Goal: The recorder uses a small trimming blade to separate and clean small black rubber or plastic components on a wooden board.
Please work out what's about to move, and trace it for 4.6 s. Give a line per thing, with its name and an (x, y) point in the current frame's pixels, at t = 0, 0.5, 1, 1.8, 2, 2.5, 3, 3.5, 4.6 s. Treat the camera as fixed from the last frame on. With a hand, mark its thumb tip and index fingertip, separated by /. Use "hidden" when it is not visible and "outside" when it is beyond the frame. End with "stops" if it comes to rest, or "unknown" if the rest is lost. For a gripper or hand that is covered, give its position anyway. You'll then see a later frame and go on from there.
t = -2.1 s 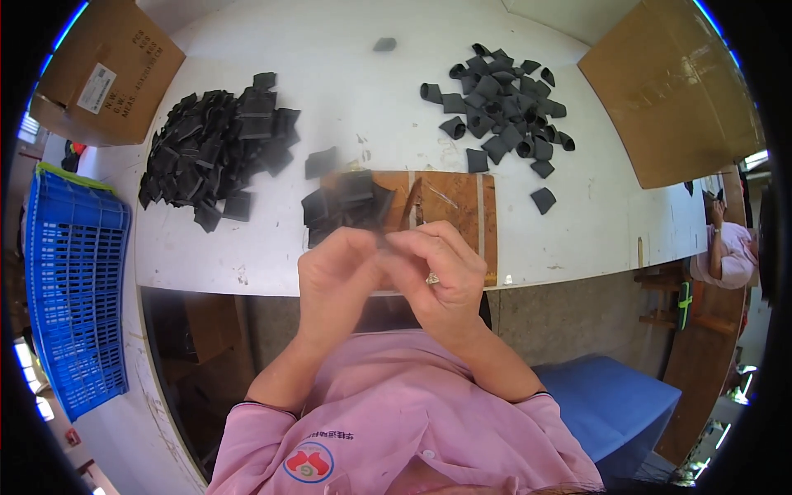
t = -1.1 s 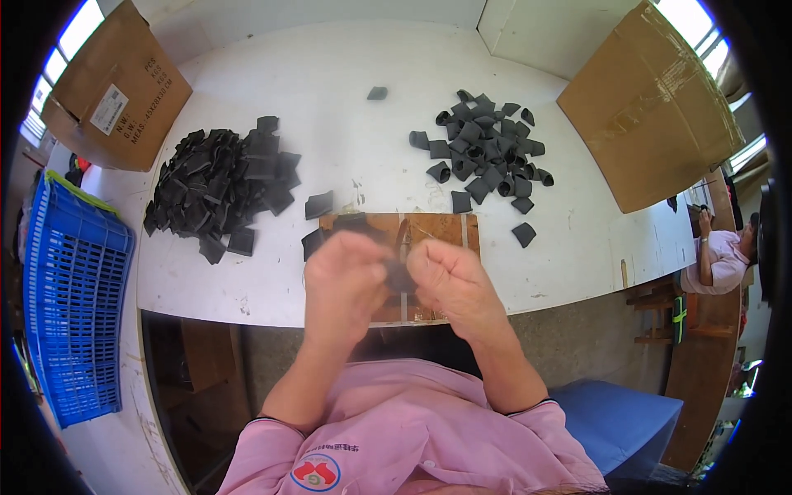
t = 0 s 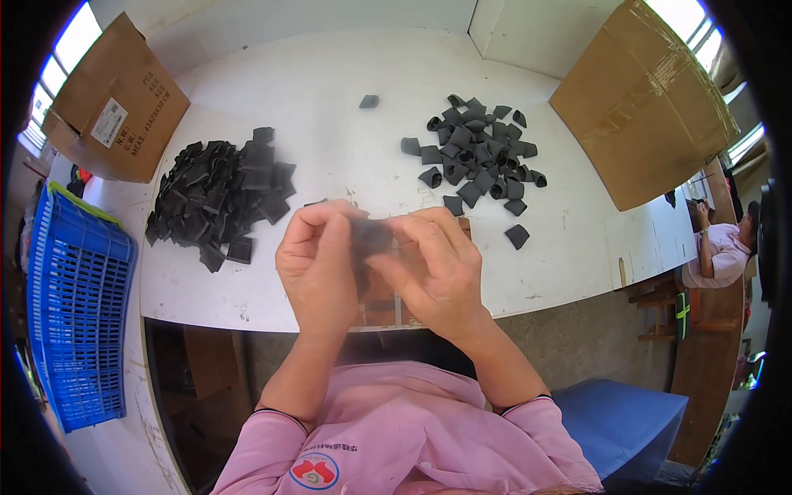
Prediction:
small black sleeve piece: (370, 235) (371, 234) (359, 242) (372, 221) (412, 205) (416, 266) (414, 284) (515, 162) hidden
left hand: (348, 224)/(354, 221) (338, 232)/(343, 232) (326, 235)/(331, 237) (370, 233)/(367, 232) (355, 257)/(352, 248) (407, 285)/(402, 281) (401, 296)/(397, 300) (335, 247)/(329, 231) (315, 225)/(315, 224)
right hand: (378, 258)/(398, 227) (393, 240)/(399, 229) (391, 248)/(391, 238) (392, 233)/(398, 229) (423, 226)/(425, 237) (432, 280)/(420, 298) (428, 294)/(432, 283) (526, 181)/(523, 171) (403, 293)/(400, 286)

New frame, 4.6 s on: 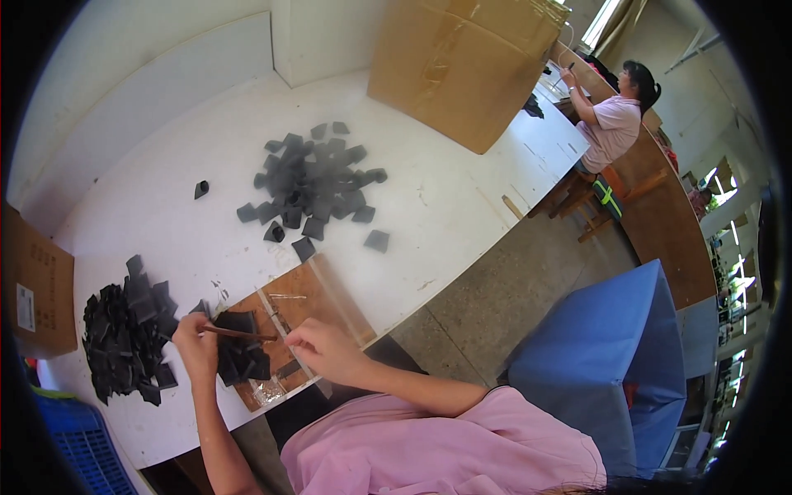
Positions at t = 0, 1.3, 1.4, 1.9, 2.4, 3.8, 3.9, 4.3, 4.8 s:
small black sleeve piece: hidden (294, 355) (292, 357) (273, 354) (266, 355) (197, 327) (203, 329) stops
left hand: (205, 327)/(205, 327) (284, 367)/(285, 361) (285, 368)/(284, 363) (280, 365)/(276, 364) (260, 361)/(250, 349) (170, 336)/(177, 330) (175, 338)/(181, 334) (199, 339)/(197, 330) (203, 332)/(201, 330)
right hand: (296, 349)/(292, 344) (290, 343)/(288, 348) (288, 351)/(287, 352) (281, 361)/(278, 352) (273, 346)/(277, 350) (224, 328)/(219, 312) (224, 328)/(218, 312) (236, 328)/(230, 317) (220, 329)/(223, 321)

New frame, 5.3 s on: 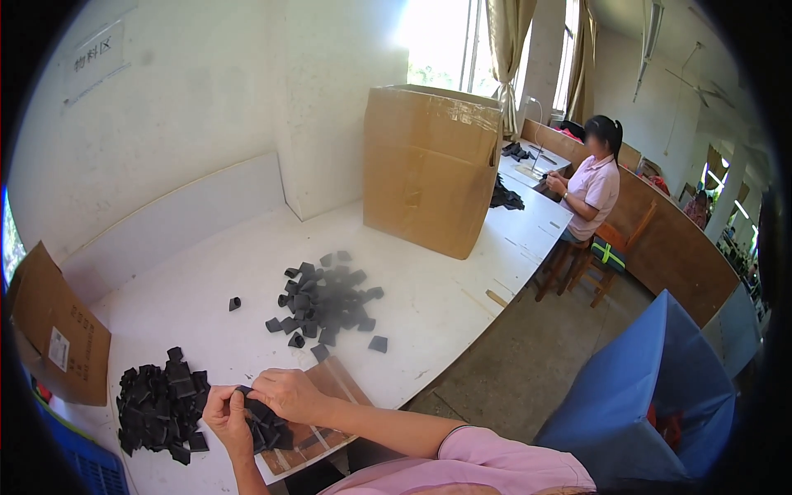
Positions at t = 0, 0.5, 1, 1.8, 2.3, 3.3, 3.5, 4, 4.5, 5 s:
small black sleeve piece: (232, 397) (232, 397) (232, 397) (237, 399) (237, 395) (281, 441) (290, 444) (308, 438) (295, 431) (291, 422)
left hand: (239, 392)/(240, 395) (249, 394)/(254, 399) (256, 405)/(260, 416) (237, 404)/(231, 399) (244, 403)/(239, 403) (271, 443)/(274, 440) (284, 445)/(285, 442) (294, 442)/(299, 438) (295, 438)/(296, 439) (284, 431)/(281, 430)
right hand: (254, 396)/(264, 393) (262, 395)/(268, 393) (266, 403)/(274, 401) (330, 380)/(330, 389) (311, 393)/(313, 403) (282, 434)/(281, 435) (286, 429)/(284, 429) (299, 426)/(298, 427) (300, 428)/(301, 409) (303, 427)/(301, 421)

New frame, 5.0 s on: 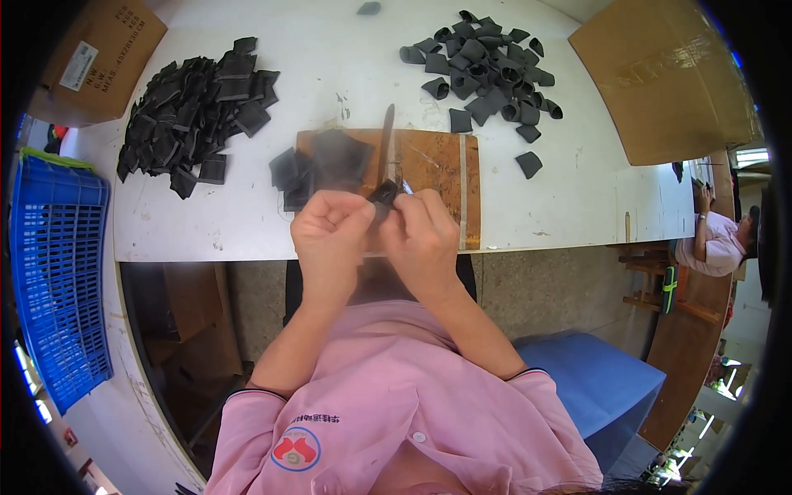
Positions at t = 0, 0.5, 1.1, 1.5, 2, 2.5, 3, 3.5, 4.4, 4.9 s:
small black sleeve piece: (384, 198) (400, 203) (381, 125) (393, 141) (355, 119) (386, 135) hidden hidden hidden hidden
left hand: (363, 207)/(360, 203) (369, 193)/(365, 177) (337, 118)/(352, 93) (375, 126)/(365, 87) (306, 110)/(318, 111) (372, 137)/(378, 123) (298, 191)/(293, 171) (303, 180)/(299, 171) (421, 174)/(413, 177) (424, 179)/(424, 169)
right hand: (392, 212)/(397, 204) (422, 177)/(416, 204) (396, 95)/(396, 137) (412, 121)/(421, 123) (384, 137)/(397, 122) (387, 149)/(400, 145) (428, 188)/(416, 194) (415, 206)/(407, 213) (438, 161)/(436, 154) (476, 141)/(466, 138)

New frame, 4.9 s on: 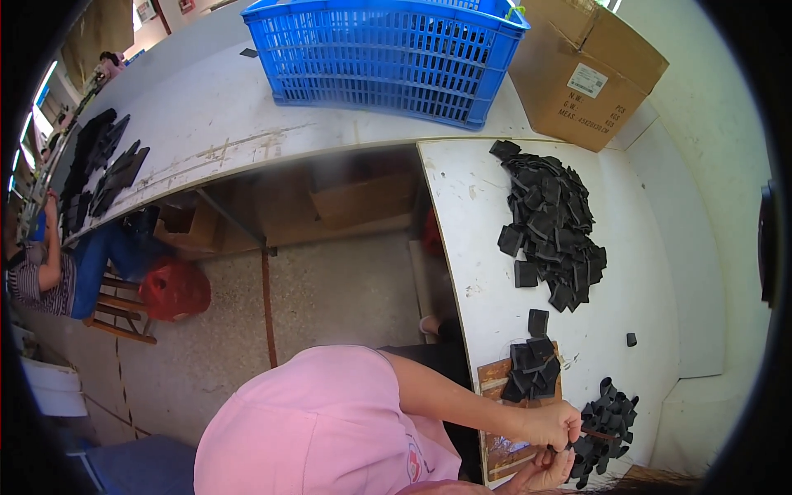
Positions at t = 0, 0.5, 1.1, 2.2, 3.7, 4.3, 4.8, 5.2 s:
small black sleeve piece: (567, 445) (537, 478) (539, 468) (530, 470) hidden (507, 427) (504, 428) (537, 434)
left hand: (563, 445)/(567, 442) (543, 464)/(556, 465) (499, 361)/(513, 330) (252, 164)/(239, 166) (344, 219)/(344, 212) (511, 420)/(505, 420) (513, 415)/(513, 411) (553, 420)/(552, 410)
right hand: (570, 453)/(566, 445) (550, 464)/(553, 458) (556, 466)/(552, 459) (535, 481)/(525, 482) (534, 440)/(525, 440) (519, 433)/(506, 434) (516, 431)/(500, 434) (546, 442)/(532, 443)

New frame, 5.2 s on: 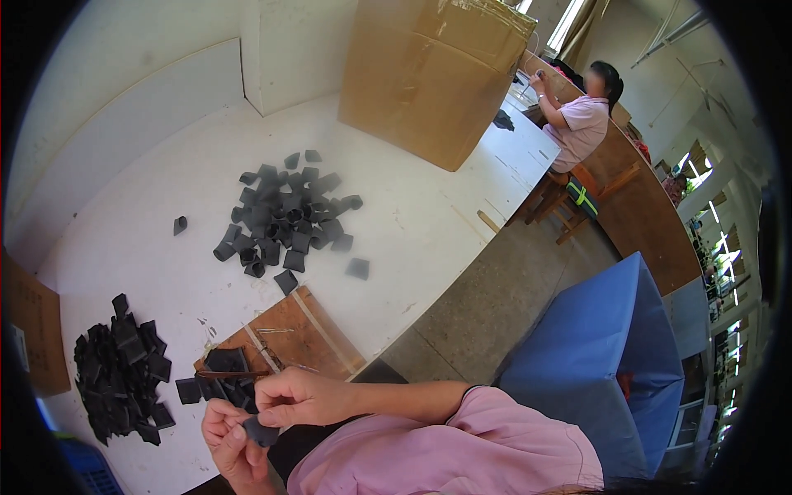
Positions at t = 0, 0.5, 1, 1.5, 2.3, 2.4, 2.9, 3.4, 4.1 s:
small black sleeve piece: (261, 429) (273, 413) (341, 342) (320, 357) (236, 393) (221, 380) (227, 368) (227, 369) (216, 372)
left hand: (236, 427)/(232, 415) (198, 486)/(195, 482) unknown
right hand: (263, 419)/(277, 417) (275, 407)/(289, 402) (343, 336)/(350, 344) (323, 347)/(328, 354) (232, 374)/(240, 379) (218, 360)/(227, 368) (218, 349)/(237, 364) (227, 389)/(218, 354) (235, 365)/(232, 357)

